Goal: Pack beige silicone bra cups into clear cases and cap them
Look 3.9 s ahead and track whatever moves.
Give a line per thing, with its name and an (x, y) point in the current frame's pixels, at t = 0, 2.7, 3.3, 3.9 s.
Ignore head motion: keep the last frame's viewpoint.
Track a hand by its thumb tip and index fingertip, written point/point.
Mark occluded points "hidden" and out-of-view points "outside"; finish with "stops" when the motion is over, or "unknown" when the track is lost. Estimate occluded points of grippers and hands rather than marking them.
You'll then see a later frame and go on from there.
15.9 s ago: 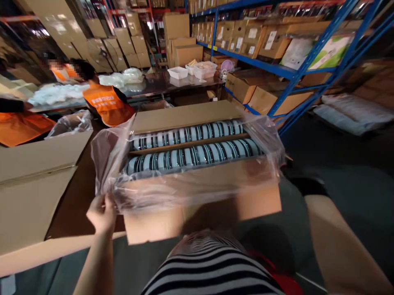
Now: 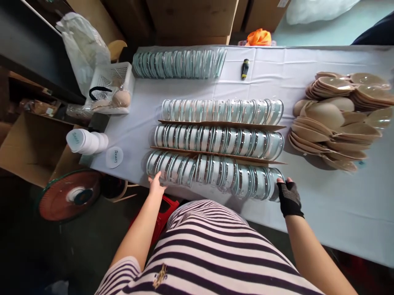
row of nested clear plastic cases: (214, 175) (165, 162) (205, 171) (210, 175)
right hand: (281, 178)/(287, 176) (144, 160)/(147, 156) (222, 175)/(229, 160) (211, 172)/(216, 159)

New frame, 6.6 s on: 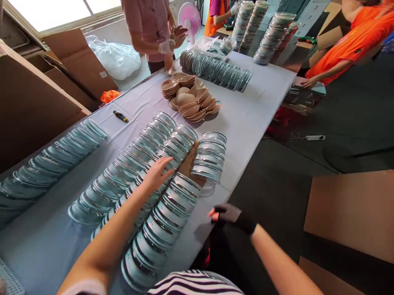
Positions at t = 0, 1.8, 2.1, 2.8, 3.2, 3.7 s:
row of nested clear plastic cases: (175, 205) (169, 210) (141, 243) (130, 261) (132, 263) (141, 248)
brown cardboard divider strip: (165, 191) (165, 191) (154, 201) (132, 227) (132, 227) (137, 220)
left hand: (173, 172)/(174, 160) outside/(115, 279) outside/(99, 279) (94, 294)/(99, 271) outside/(92, 278) (118, 280)/(114, 266)

